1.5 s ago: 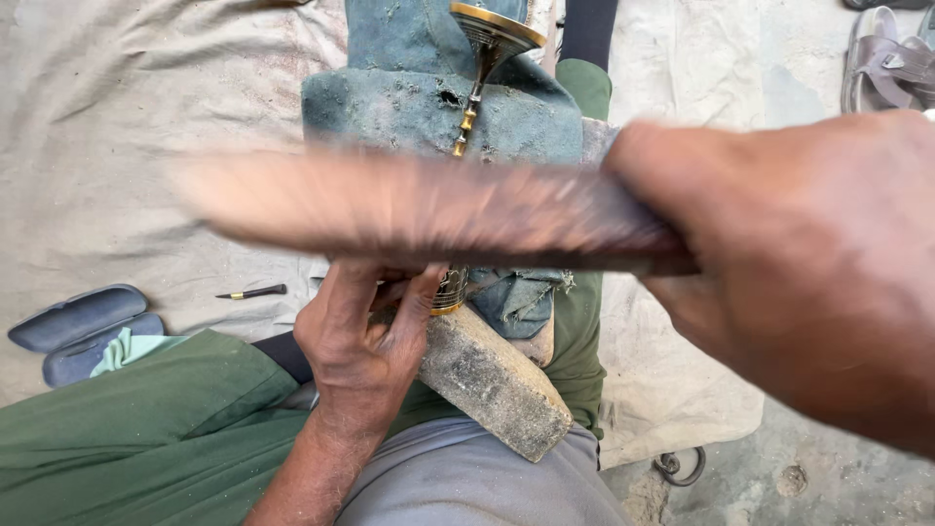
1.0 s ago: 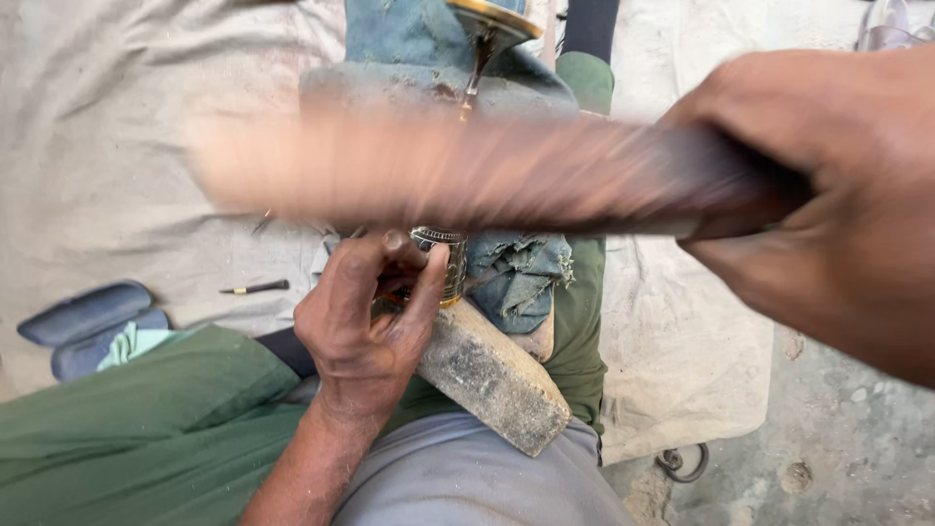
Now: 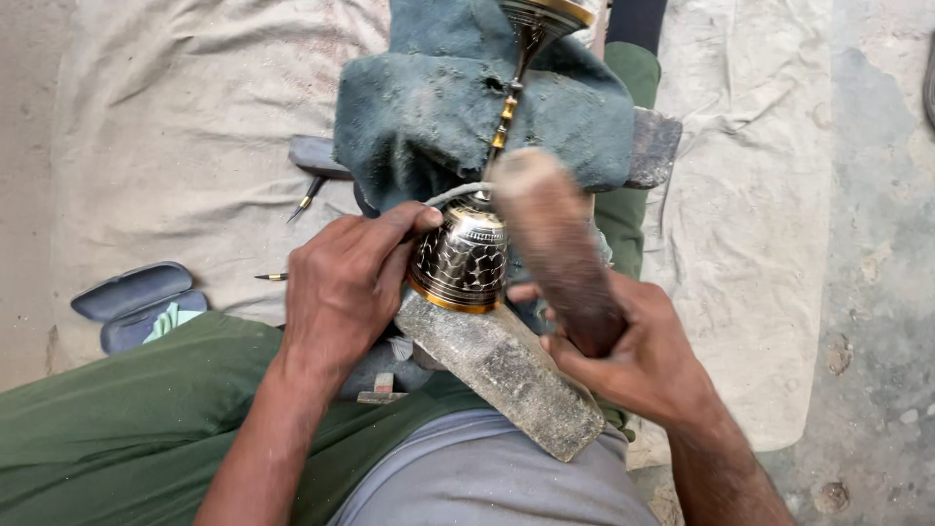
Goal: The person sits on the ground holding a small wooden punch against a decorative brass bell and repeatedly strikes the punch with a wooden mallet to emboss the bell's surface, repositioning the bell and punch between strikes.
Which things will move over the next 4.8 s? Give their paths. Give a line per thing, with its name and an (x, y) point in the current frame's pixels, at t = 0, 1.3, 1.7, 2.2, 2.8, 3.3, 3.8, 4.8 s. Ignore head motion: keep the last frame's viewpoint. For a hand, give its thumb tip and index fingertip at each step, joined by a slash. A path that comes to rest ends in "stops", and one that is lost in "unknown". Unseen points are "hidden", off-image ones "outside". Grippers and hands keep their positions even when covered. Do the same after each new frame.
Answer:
wooden mallet stick: (558, 256) (627, 138) (511, 154) (552, 140) (584, 167) (665, 133) (660, 194) (676, 185)
small wooden punch: (424, 222) (434, 254) (428, 242) (438, 239) (450, 241) (464, 238) (474, 237) (484, 241)
left hand: (415, 240)/(425, 205) (469, 259)/(429, 234) (466, 255)/(426, 217) (468, 254)/(433, 215) (477, 261)/(448, 213) (482, 261)/(462, 209) (481, 262)/(466, 209) (488, 266)/(489, 210)
right hand: (540, 338)/(533, 296) (690, 272)/(710, 205) (700, 222)/(724, 156) (730, 235)/(741, 188) (725, 227)/(741, 146) (737, 244)/(757, 187) (740, 253)/(760, 193) (734, 264)/(763, 215)

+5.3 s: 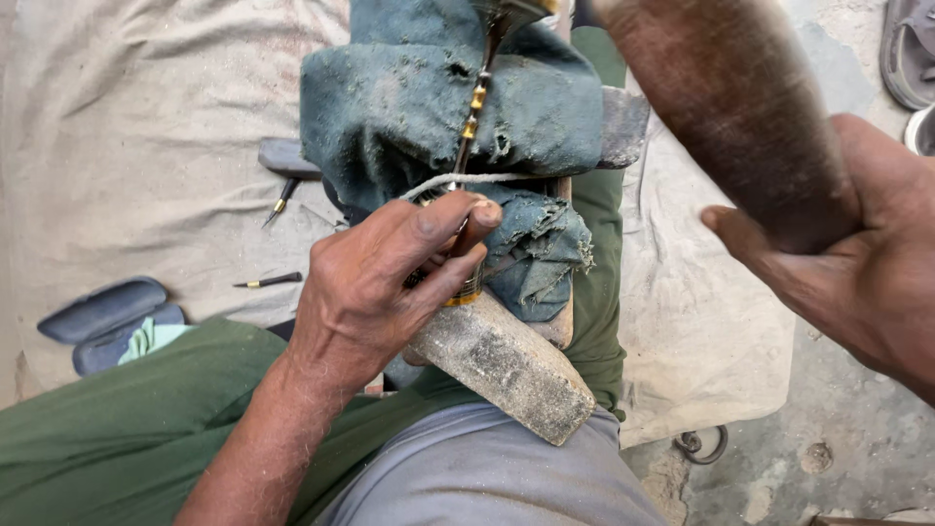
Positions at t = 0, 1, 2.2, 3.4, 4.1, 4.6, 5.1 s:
wooden mallet stick: (745, 117) (701, 51) (607, 92) (610, 20) (582, 100) outside (554, 106)
small wooden punch: (473, 231) (429, 199) (442, 183) (437, 181) (442, 181) (442, 172) (430, 191)
left hand: (476, 252)/(480, 201) (453, 238)/(424, 162) (465, 230)/(436, 153) (464, 224)/(434, 154) (468, 218)/(430, 142) (467, 219)/(425, 145) (465, 216)/(418, 156)
right hand: (722, 228)/(748, 181) (718, 157)/(756, 86) (701, 152)/(704, 88) (677, 141)/(675, 78) (719, 126)/(725, 65) (636, 87)/(670, 20) (706, 118)/(696, 49)

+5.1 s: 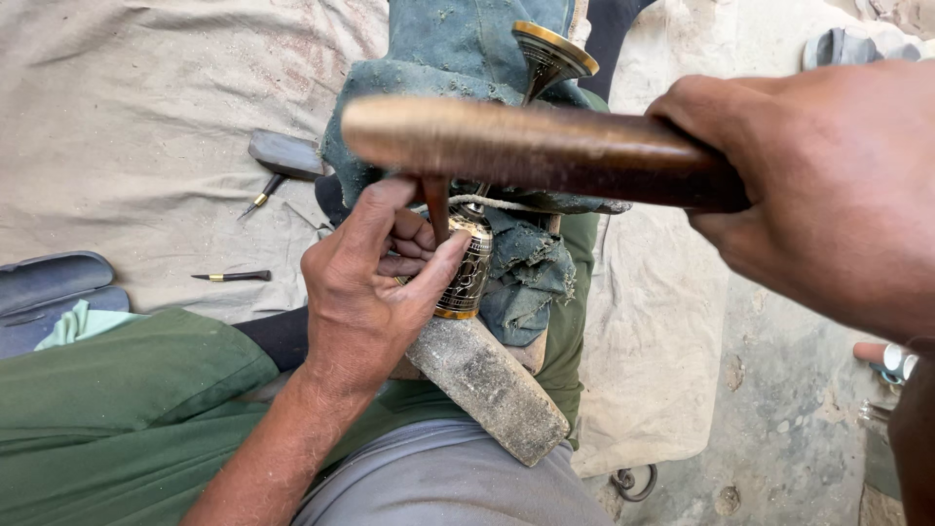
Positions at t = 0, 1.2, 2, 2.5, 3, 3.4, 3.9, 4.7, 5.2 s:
wooden mallet stick: (555, 150) (692, 117) (604, 149) (514, 238) (765, 241) (711, 239) (702, 247) (765, 220) (685, 243)
small wooden punch: (437, 207) (433, 223) (400, 229) (399, 241) (469, 194) (491, 197) (516, 228) (532, 242) (527, 232)
engraved brass bell: (462, 263) (462, 263) (462, 263) (445, 261) (455, 289) stops
left hand: (465, 236)/(432, 173) (457, 257)/(430, 201) (421, 261)/(405, 199) (394, 276)/(400, 215) (469, 245)/(479, 167) (485, 252)/(511, 165) (503, 280)/(533, 207) (506, 283)/(547, 219) (504, 277)/(542, 207)
right hand: (684, 185)/(682, 127) (686, 197)/(678, 137) (608, 274)/(614, 230) (501, 336)/(495, 274) (625, 353)/(668, 270) (622, 349)/(644, 322) (698, 312)/(718, 283) (692, 295)/(703, 276) (692, 301)/(701, 271)

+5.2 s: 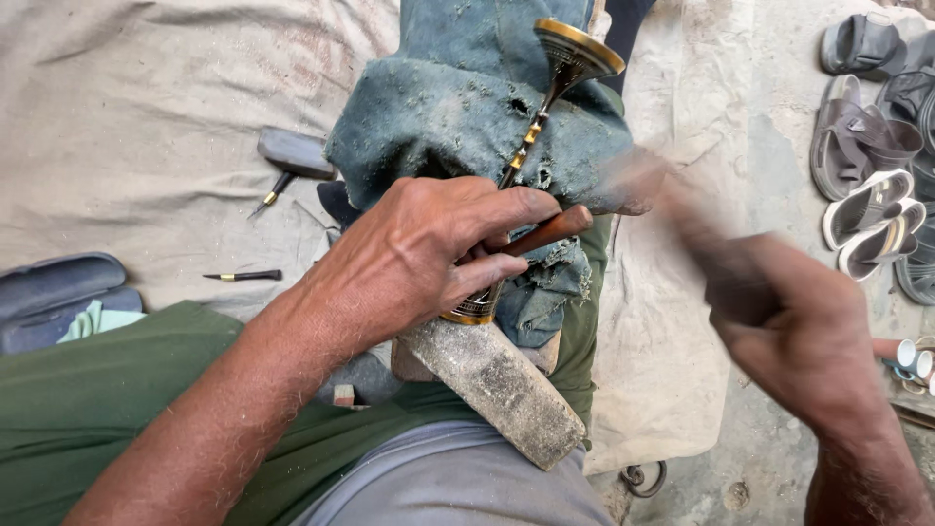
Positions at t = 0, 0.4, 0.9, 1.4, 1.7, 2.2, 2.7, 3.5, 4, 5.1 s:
wooden mallet stick: (701, 241) (732, 176) (639, 148) (620, 158) (674, 156) (713, 185) (706, 177) (788, 147) (867, 194) (857, 209)
small wooden punch: (544, 234) (540, 228) (541, 224) (540, 222) (539, 218) (537, 214) (533, 212) (533, 210) (535, 215) (548, 232)
left hand: (519, 279)/(560, 208) (517, 274)/(551, 205) (523, 270)/(548, 201) (527, 266)/(552, 189) (523, 266)/(551, 192) (521, 261)/(551, 185) (519, 257)/(546, 179) (520, 257)/(553, 180) (523, 264)/(557, 187) (526, 275)/(568, 202)
right hand: (708, 301)/(718, 271) (694, 261)/(710, 230) (673, 231)/(685, 193) (674, 230)/(680, 192) (690, 236)/(706, 195) (742, 245)/(749, 209) (742, 234)/(762, 204) (746, 230)/(754, 194) (740, 256)/(767, 230) (726, 256)/(756, 236)

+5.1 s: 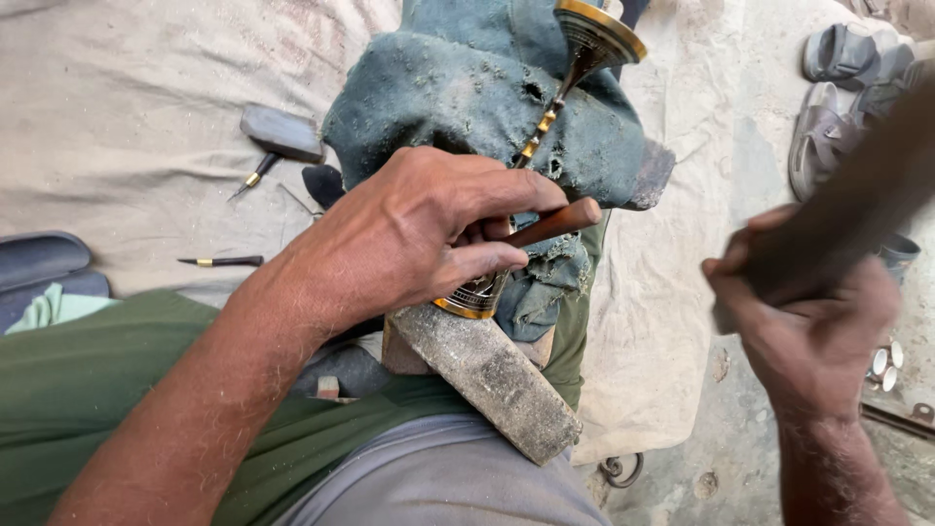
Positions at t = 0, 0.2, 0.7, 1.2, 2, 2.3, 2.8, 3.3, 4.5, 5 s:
wooden mallet stick: (847, 212) (681, 228) (771, 117) (753, 145) (777, 117) (637, 145) (637, 69) (855, 111) (713, 366) (662, 389)
small wooden punch: (551, 225) (544, 217) (516, 184) (521, 194) (429, 200) (436, 194) (455, 207) (457, 199) (580, 240) (405, 218)
engraved brass bell: (473, 288) (473, 288) (473, 288) (473, 288) (473, 288) (473, 288) (473, 288) (473, 288) (473, 288) (432, 237)
left hand: (526, 268)/(572, 195) (519, 263)/(560, 190) (508, 240)/(520, 158) (516, 245)/(532, 161) (471, 238)/(438, 185) (477, 240)/(438, 203) (486, 242)/(453, 199) (490, 241)/(460, 166) (583, 280)/(660, 219) (435, 275)/(417, 184)
right hand: (719, 254)/(748, 235) (698, 279)/(713, 243) (712, 233)/(735, 211) (760, 232)/(770, 181) (742, 224)/(772, 189) (758, 191)/(760, 119) (746, 117)/(757, 120) (748, 178)/(792, 114) (619, 356)/(635, 348) (598, 365)/(618, 360)

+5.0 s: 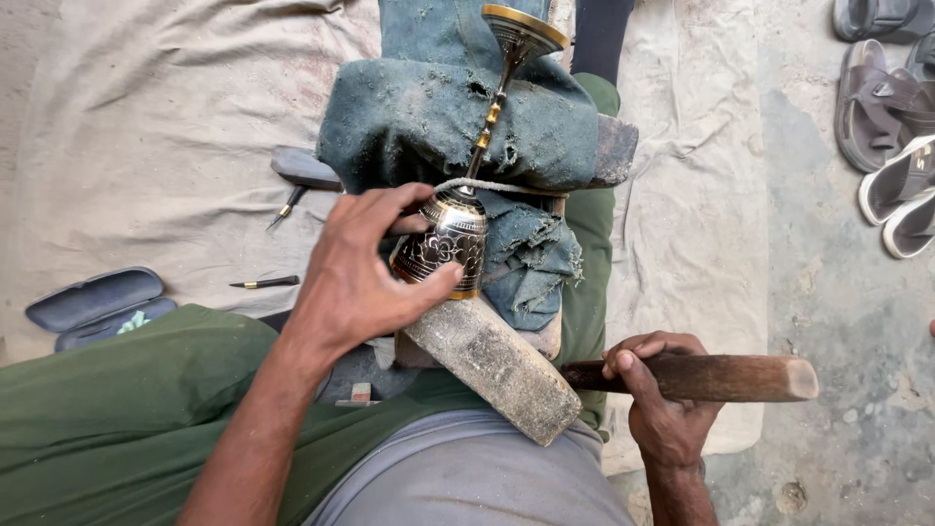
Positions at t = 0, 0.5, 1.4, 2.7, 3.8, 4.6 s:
wooden mallet stick: (694, 377) (674, 379) (664, 385) (682, 366) (769, 283) (718, 244)
small wooden punch: (409, 225) (403, 214) (385, 219) (283, 294) (496, 236) (524, 234)
engraved brass bell: (444, 244) (437, 236) (428, 243) (455, 283) stops
left hand: (442, 275)/(417, 194) (472, 266)/(388, 167) (465, 285)/(385, 185) (275, 311)/(284, 281) (482, 277)/(499, 219) (496, 274)/(537, 212)
right hand: (624, 357)/(644, 350) (606, 361)/(627, 349) (603, 367)/(622, 355) (612, 351)/(630, 337) (637, 385)/(656, 360) (690, 307)/(701, 275)

